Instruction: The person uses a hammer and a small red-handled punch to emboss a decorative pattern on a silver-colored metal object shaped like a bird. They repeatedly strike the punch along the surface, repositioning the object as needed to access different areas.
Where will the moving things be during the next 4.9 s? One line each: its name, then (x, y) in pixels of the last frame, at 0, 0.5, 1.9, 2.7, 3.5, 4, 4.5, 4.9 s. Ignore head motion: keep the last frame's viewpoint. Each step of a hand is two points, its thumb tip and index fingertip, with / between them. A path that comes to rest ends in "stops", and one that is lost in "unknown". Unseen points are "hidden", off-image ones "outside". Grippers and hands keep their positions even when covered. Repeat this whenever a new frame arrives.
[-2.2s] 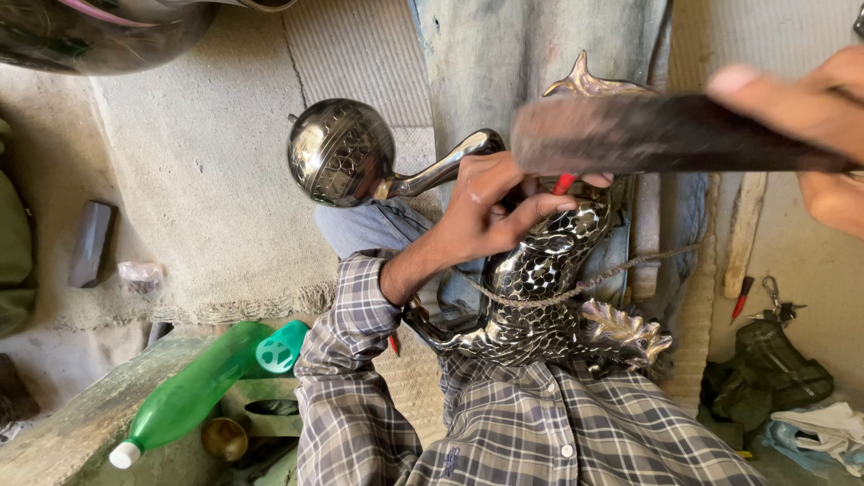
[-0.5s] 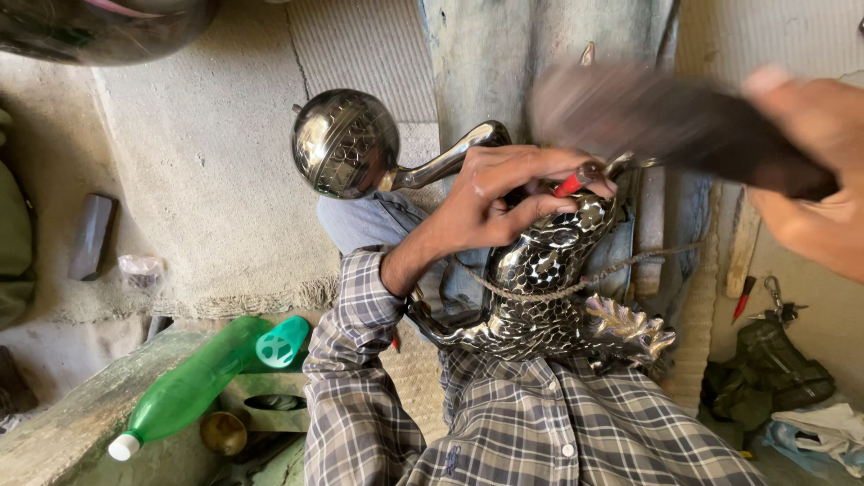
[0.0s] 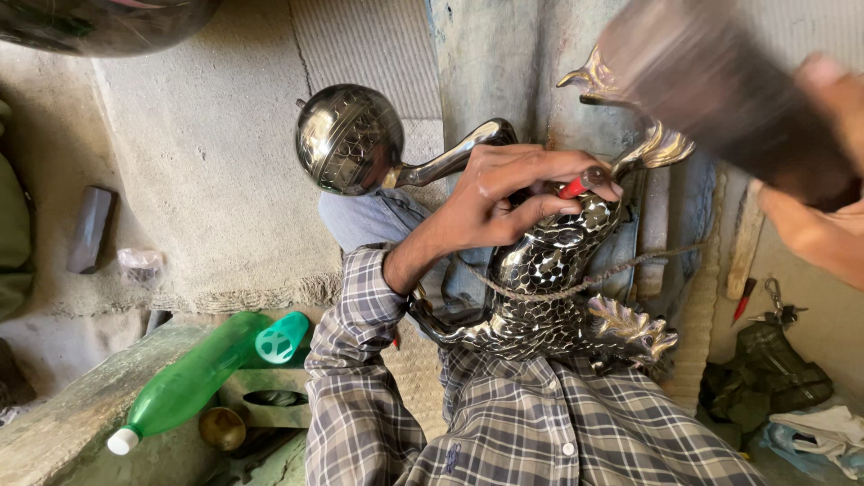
dark wooden mallet stick: (729, 105) (711, 127) (801, 96) (797, 88) (678, 141) (738, 92) (710, 113) (690, 128)
small red-handled punch: (578, 186) (576, 152) (593, 160) (598, 162) (587, 169) (594, 159) (570, 167) (554, 142)
left hand: (570, 210)/(593, 177) (564, 181)/(584, 121) (585, 190)/(610, 135) (591, 192)/(617, 139) (584, 191)/(612, 145) (584, 185)/(610, 133) (567, 189)/(588, 143) (558, 168)/(571, 123)
right hand: (794, 167)/(722, 129) (777, 164)/(788, 97) (746, 183)/(763, 178) (758, 172)/(742, 132) (769, 174)/(767, 102) (762, 171)/(764, 89) unknown

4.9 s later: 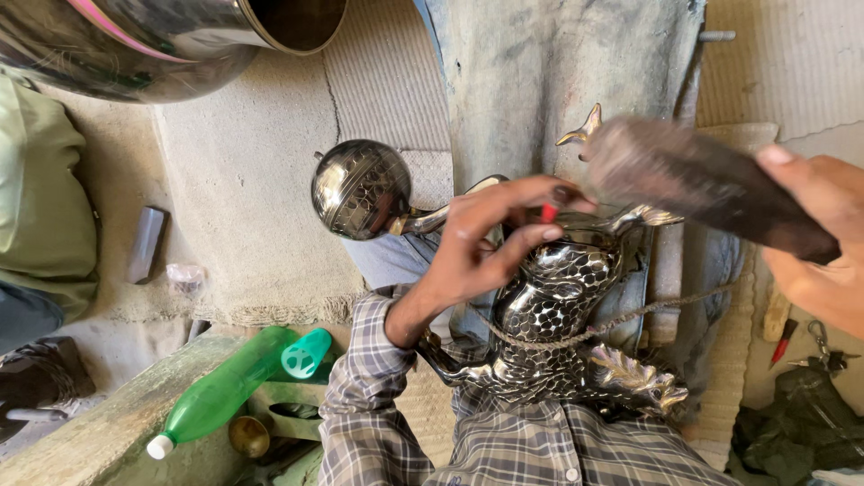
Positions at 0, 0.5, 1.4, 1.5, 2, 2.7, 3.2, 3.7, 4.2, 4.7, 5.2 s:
dark wooden mallet stick: (709, 186) (683, 157) (665, 160) (692, 101) (692, 96) (669, 146) (714, 115) (694, 139) (654, 183) (776, 230) (803, 282)
small red-handled punch: (551, 209) (548, 191) (552, 200) (557, 192) (556, 190) (555, 200) (555, 202) (553, 205) (541, 217) (522, 203) (534, 216)
left hand: (557, 234)/(567, 194) (558, 217)/(542, 159) (555, 217)/(553, 173) (555, 214)/(557, 170) (557, 208)/(562, 159) (556, 223)/(557, 176) (556, 225)/(558, 178) (557, 225)/(562, 176) (540, 230)/(546, 196) (527, 236)/(522, 177) (534, 242)/(545, 195)
right hand: (780, 218)/(767, 156) (796, 178)/(755, 146) (769, 180)/(708, 138) (783, 178)/(713, 147) (760, 173)/(693, 90) (768, 200)/(735, 123) (784, 190)/(710, 148) (789, 188)/(706, 158) (755, 199)/(717, 144) (713, 221)/(750, 213) (789, 248)/(814, 244)

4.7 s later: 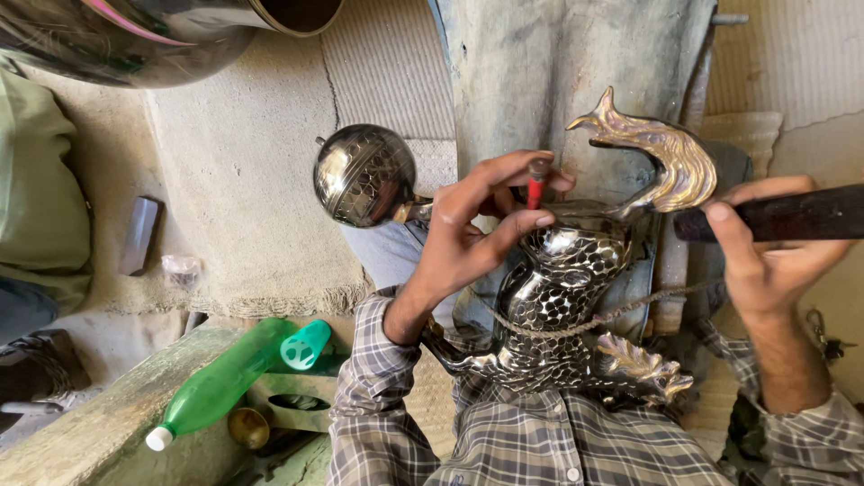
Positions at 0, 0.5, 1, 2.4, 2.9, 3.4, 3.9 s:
dark wooden mallet stick: (797, 216) (815, 271) (729, 120) (685, 171) (697, 134) (815, 82) (655, 98)
small red-handled punch: (536, 188) (549, 201) (547, 198) (545, 204) (536, 168) stops
left hand: (540, 222)/(536, 160) (548, 228)/(562, 178) (544, 226)/(556, 178) (546, 228)/(558, 192) (541, 205)/(543, 145) (545, 207)/(551, 154) (544, 202)/(547, 144)
right hand: (730, 207)/(770, 199) (801, 237)/(827, 233) (743, 215)/(766, 137) (769, 214)/(738, 157) (752, 174)/(741, 125) (739, 161)/(757, 140) (722, 155)/(715, 74)

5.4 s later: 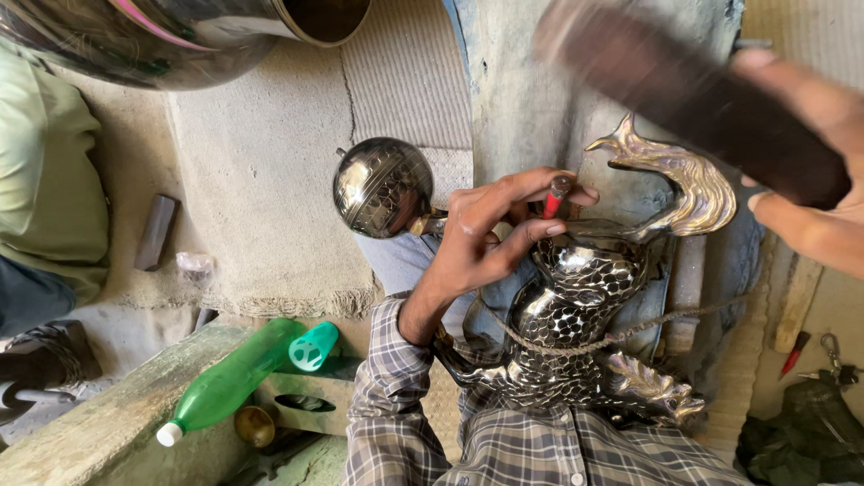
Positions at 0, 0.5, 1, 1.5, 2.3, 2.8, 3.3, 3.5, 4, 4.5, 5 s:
dark wooden mallet stick: (695, 101) (671, 163) (754, 159) (672, 192) (755, 117) (676, 177) (722, 139) (724, 137) (677, 148) (697, 123) (663, 157)
small red-handled punch: (553, 201) (546, 204) (583, 193) (586, 207) (589, 199) (583, 205) (554, 179) (562, 193) (565, 190) (561, 196) (545, 202)
left hand: (558, 227)/(564, 179) (553, 229)/(561, 192) (583, 225)/(597, 169) (584, 228)/(611, 174) (585, 225)/(607, 172) (578, 226)/(601, 175) (562, 211)/(573, 155) (568, 217)/(585, 163) (567, 219)/(584, 167) (564, 222)/(580, 174) (546, 221)/(553, 182)
right hand: (763, 178)/(704, 93) (756, 195)/(730, 127) (748, 228)/(783, 179) (759, 234)/(767, 180) (749, 211)/(736, 165) (761, 204)/(744, 129) (773, 205)/(775, 124) (774, 204)/(792, 128) (761, 196)/(748, 113) (756, 198)/(710, 120) (779, 202)/(723, 142)

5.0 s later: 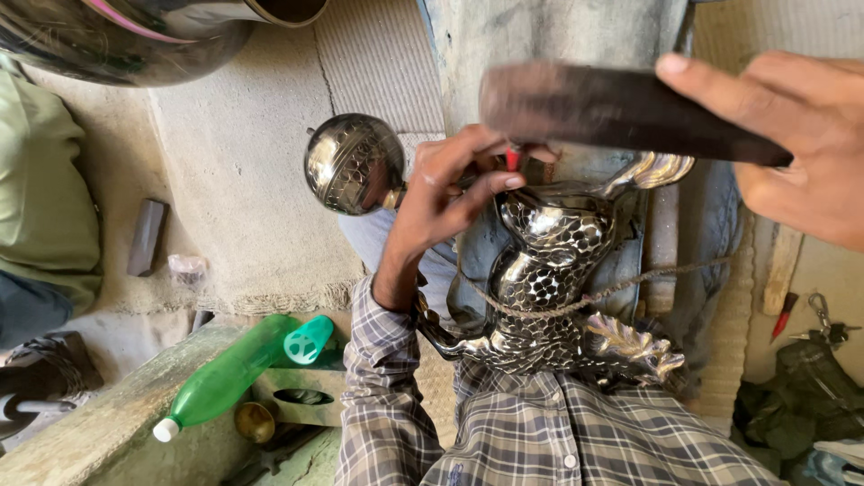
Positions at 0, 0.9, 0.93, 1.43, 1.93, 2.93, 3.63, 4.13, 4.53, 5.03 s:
dark wooden mallet stick: (632, 111) (738, 250) (739, 256) (710, 333) stops
small red-handled punch: (513, 159) (389, 268) (392, 268) (429, 283) (426, 312) (419, 365) (417, 355) (396, 313) (406, 316) (427, 311)
patterned metal horse statue on a ball: (540, 281) (540, 281) (540, 281) (540, 281) (540, 281) (533, 267) (534, 282) (524, 250) (524, 254) (538, 257)
thin brown rope: (589, 300) (589, 300) (589, 300) (580, 292) (580, 286) (690, 307) stops
left hand: (515, 179)/(519, 138) (403, 267)/(388, 241) (407, 266)/(393, 239) (465, 278)/(464, 264) (416, 265)/(417, 256) (432, 339)/(437, 325) (432, 336)/(440, 322) (414, 298)/(425, 287) (427, 300)/(425, 311) (442, 313)/(440, 305)
right hand: (746, 142)/(684, 82) (721, 270)/(769, 236) (721, 266)/(761, 236) (705, 278)/(711, 279) (701, 196)/(695, 200) (713, 132)/(684, 119) (668, 144)/(629, 132) (681, 135)/(656, 139) (703, 212)/(720, 142) (720, 305)/(731, 238)

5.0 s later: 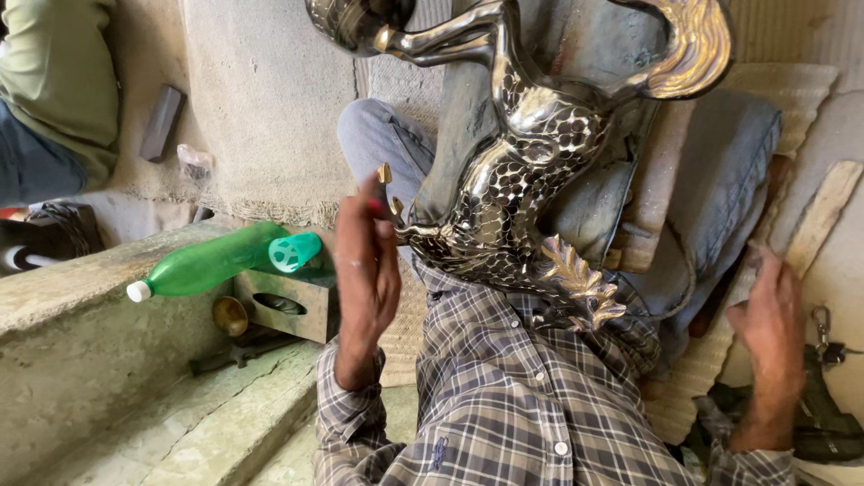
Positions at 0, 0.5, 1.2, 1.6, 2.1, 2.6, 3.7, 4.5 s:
dark wooden mallet stick: (743, 250) (758, 236) (802, 198) (742, 158) (622, 191) (801, 236) (813, 258) (727, 55)
small red-handled punch: (375, 208) (480, 210) (507, 223) (518, 231) (514, 232) (475, 192) (602, 119) (385, 244)
left hand: (392, 214)/(392, 206) (499, 232)/(488, 197) (520, 237)/(511, 196) (525, 243)/(525, 207) (520, 246)/(518, 225) (497, 201)/(486, 168) (597, 136)/(621, 89) (397, 239)/(406, 231)
right hand: (725, 294)/(760, 217) (699, 281)/(769, 222) (717, 277)/(747, 253) (710, 262)/(751, 216) (714, 255)/(688, 195) (685, 248)/(714, 235) (713, 266)/(779, 247) (687, 24)/outside

